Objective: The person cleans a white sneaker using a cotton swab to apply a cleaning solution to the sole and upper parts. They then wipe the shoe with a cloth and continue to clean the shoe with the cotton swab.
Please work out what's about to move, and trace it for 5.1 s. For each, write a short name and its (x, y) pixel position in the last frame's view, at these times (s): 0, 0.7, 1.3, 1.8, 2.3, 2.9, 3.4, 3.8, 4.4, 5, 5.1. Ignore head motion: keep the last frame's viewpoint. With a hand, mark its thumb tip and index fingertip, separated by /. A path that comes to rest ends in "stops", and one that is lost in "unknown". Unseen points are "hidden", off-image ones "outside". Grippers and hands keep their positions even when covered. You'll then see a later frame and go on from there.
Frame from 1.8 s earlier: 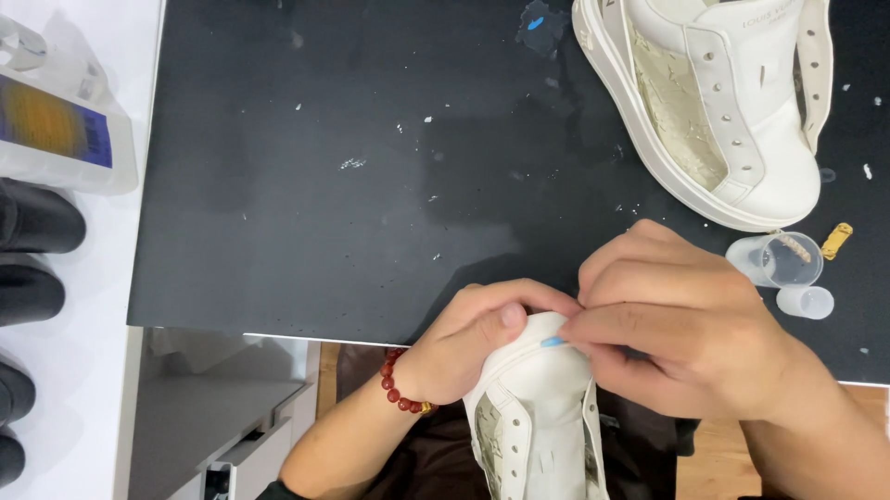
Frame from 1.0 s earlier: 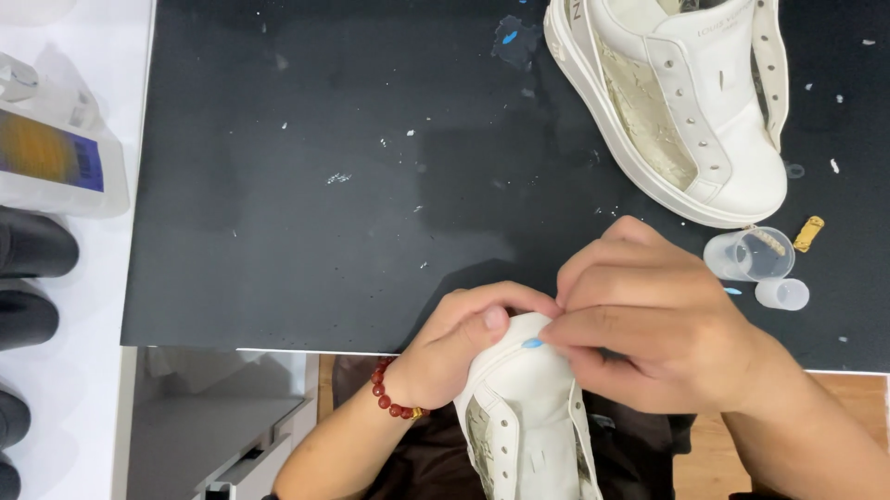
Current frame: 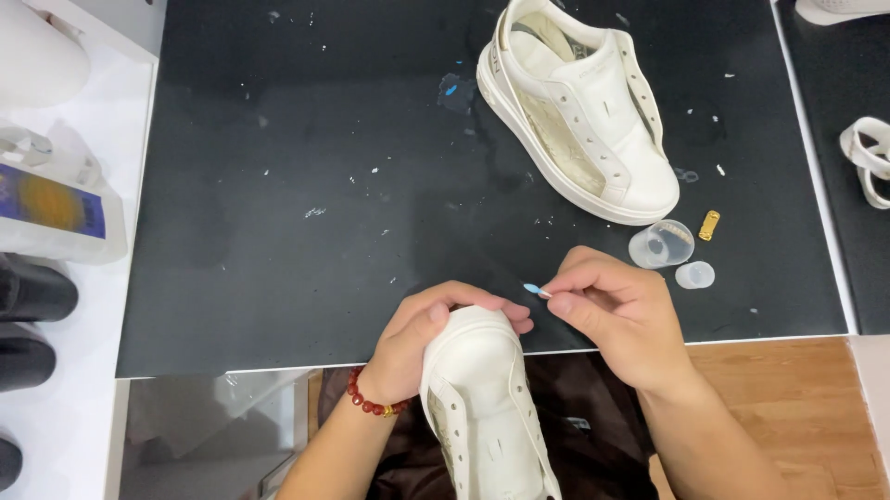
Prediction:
white laceless sneaker: (485, 421) (483, 415) (490, 403) (492, 406) (491, 408) (493, 414) (467, 425) (455, 410) stops
blue-tipped cotton swab: (551, 296) (590, 282) (789, 266) (728, 267) (747, 273) (800, 279) (553, 312) (516, 310) (498, 316) stops
right hand: (556, 305)/(549, 297) (592, 279)/(582, 280) (806, 258)/(801, 268) (739, 261)/(744, 261) (759, 269)/(768, 271) (810, 272)/(809, 283) (576, 311)/(559, 301) (511, 329)/(507, 312) (493, 327)/(487, 317) (506, 324)/(497, 314) (498, 331)/(486, 319)

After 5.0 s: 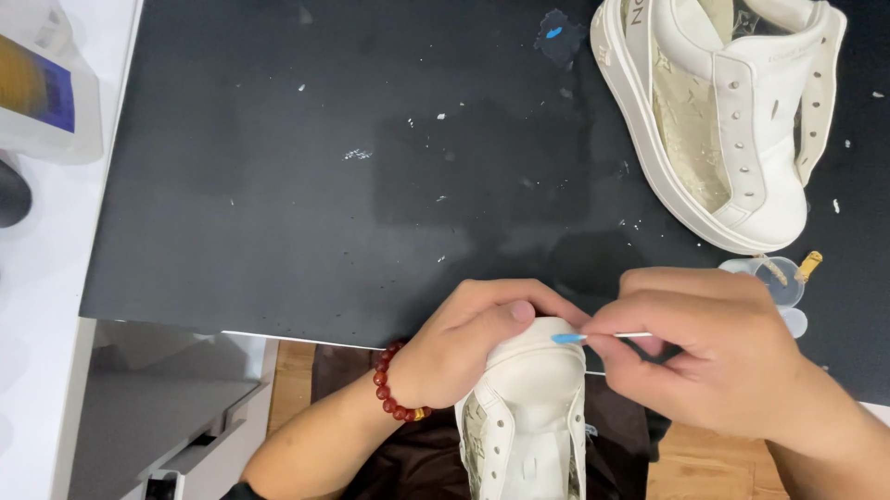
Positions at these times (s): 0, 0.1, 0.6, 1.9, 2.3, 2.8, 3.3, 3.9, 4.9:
blue-tipped cotton swab: (612, 335) (607, 335) (578, 343) (588, 339) (586, 339) (608, 344) (576, 355) (560, 357) (555, 349)
right hand: (603, 342)/(599, 330) (592, 349)/(585, 334) (589, 352)/(572, 332) (572, 355)/(569, 340) (572, 356)/(567, 342) (586, 359)/(585, 346) (574, 365)/(575, 352) (562, 372)/(563, 358) (567, 373)/(566, 359)

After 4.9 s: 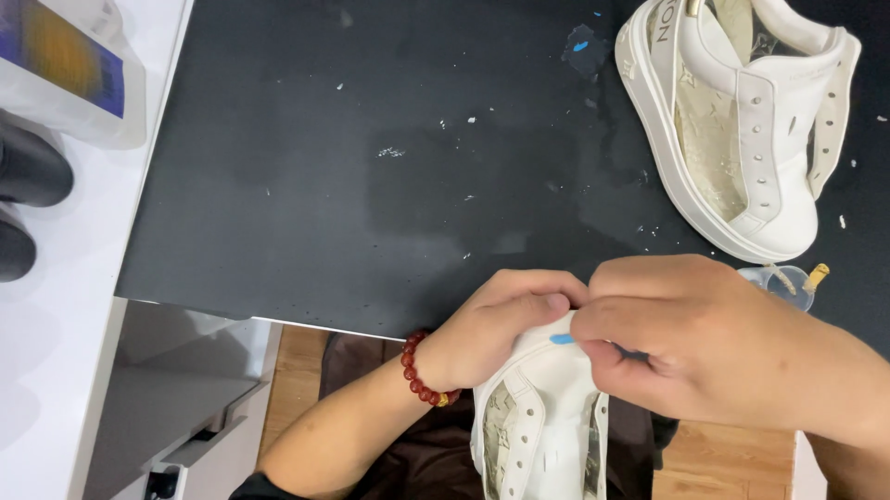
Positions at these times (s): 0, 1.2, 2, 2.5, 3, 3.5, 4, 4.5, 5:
white laceless sneaker: (544, 424) (553, 434) (547, 440) (536, 443) stops
blue-tipped cotton swab: (584, 339) (619, 355) (621, 365) (611, 368) (598, 364) (606, 364) (594, 355) (644, 359) (637, 376)
left hand: (558, 306)/(595, 319) (555, 301)/(586, 323) (542, 310)/(580, 332) (546, 307)/(582, 325) (552, 308)/(588, 327) (555, 302)/(590, 325) (558, 301)/(591, 324) (554, 303)/(591, 325) (555, 314)/(590, 335)
right hand: (594, 362)/(595, 348) (614, 356)/(624, 347) (616, 368)/(623, 354) (598, 360)/(611, 351) (585, 359)/(603, 355) (596, 362)/(602, 351) (592, 367)/(593, 356) (619, 369)/(613, 356) (603, 375)/(607, 360)

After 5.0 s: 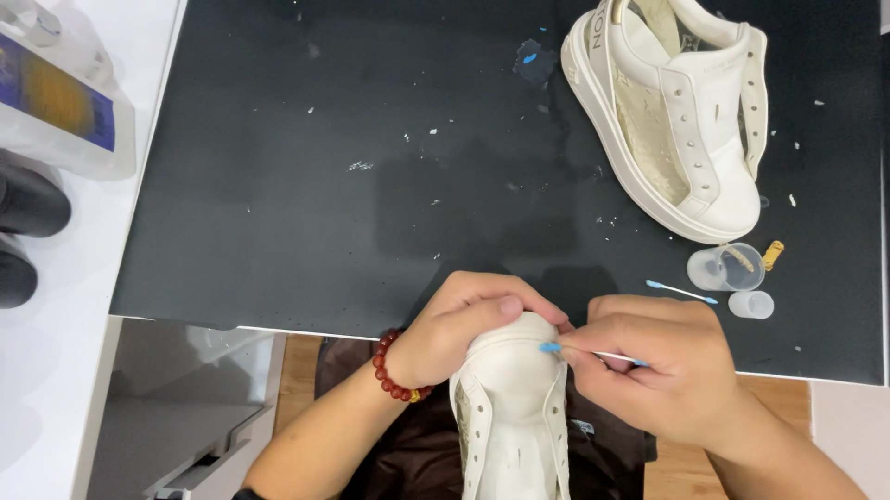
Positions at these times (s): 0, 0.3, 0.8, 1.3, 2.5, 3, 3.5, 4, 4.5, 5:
white laceless sneaker: (512, 422) (516, 423) (521, 422) (521, 421) (531, 428) (531, 427) (533, 423) (525, 420) stops
blue-tipped cotton swab: (597, 354) (602, 366) (604, 366) (576, 370) (588, 382) (595, 380) (581, 349) (575, 341) (576, 329) (604, 314)
left hand: (518, 304)/(555, 322) (515, 312)/(553, 333) (513, 314)/(552, 333) (510, 317)/(550, 338) (510, 320)/(559, 343) (516, 313)/(558, 335) (524, 308)/(562, 327) (522, 308)/(560, 320) (527, 300)/(562, 314) (531, 296)/(563, 316)
right hand: (568, 356)/(568, 341) (573, 364)/(574, 350) (577, 359)/(583, 349) (563, 361)/(569, 353) (577, 375)/(587, 374) (583, 372)/(590, 369) (567, 351)/(578, 337) (569, 359)/(576, 341) (572, 355)/(581, 346) (588, 333)/(572, 307)

